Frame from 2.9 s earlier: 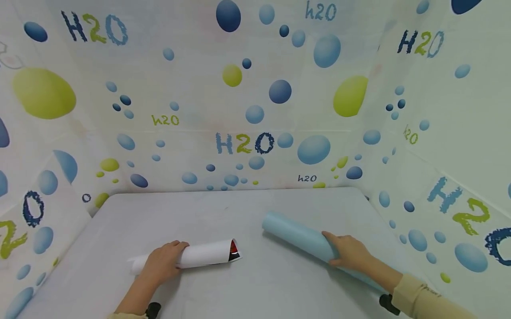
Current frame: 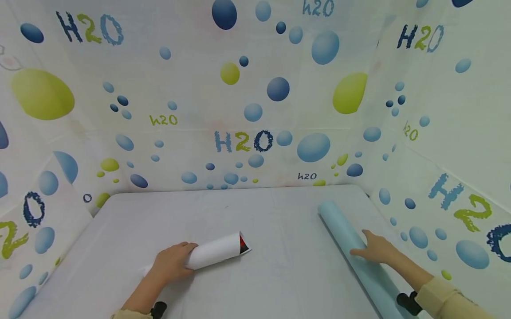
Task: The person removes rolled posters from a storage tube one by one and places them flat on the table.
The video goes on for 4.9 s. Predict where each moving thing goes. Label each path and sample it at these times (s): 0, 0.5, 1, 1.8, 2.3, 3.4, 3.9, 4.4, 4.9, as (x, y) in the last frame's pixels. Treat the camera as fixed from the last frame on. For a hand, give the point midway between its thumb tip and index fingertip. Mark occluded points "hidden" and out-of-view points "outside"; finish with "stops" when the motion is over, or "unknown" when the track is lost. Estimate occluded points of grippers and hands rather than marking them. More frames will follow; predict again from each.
dark printed poster with white back: (200, 257) (205, 258) (212, 257) (227, 258) (234, 259) (237, 259) stops
left hand: (189, 260) (200, 259) (208, 256) (222, 252) (229, 251) (230, 247) (246, 251) (242, 250) (240, 257)
right hand: (351, 242) (341, 232) (326, 227) (286, 229) (253, 235) (229, 248) (228, 250) (237, 249) (247, 253)

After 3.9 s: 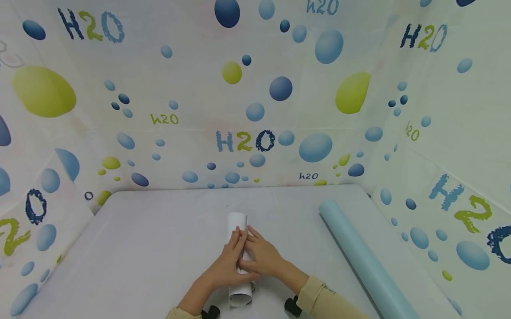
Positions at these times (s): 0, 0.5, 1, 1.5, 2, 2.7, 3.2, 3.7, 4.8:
dark printed poster with white back: (240, 259) (241, 258) (242, 258) (244, 253) (244, 254) (251, 254) (251, 254) (247, 253) (255, 256)
left hand: (247, 250) (243, 250) (241, 256) (237, 262) (234, 259) (222, 247) (222, 253) (212, 250) (202, 265)
right hand: (230, 249) (238, 248) (248, 252) (253, 263) (260, 266) (281, 270) (276, 261) (277, 256) (290, 255)

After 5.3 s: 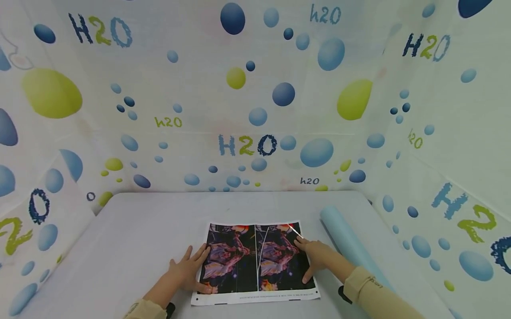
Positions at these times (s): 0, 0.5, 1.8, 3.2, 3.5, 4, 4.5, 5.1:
right hand: (292, 261) (291, 261) (286, 270) (266, 297) (265, 265) (272, 245) (275, 241) unknown

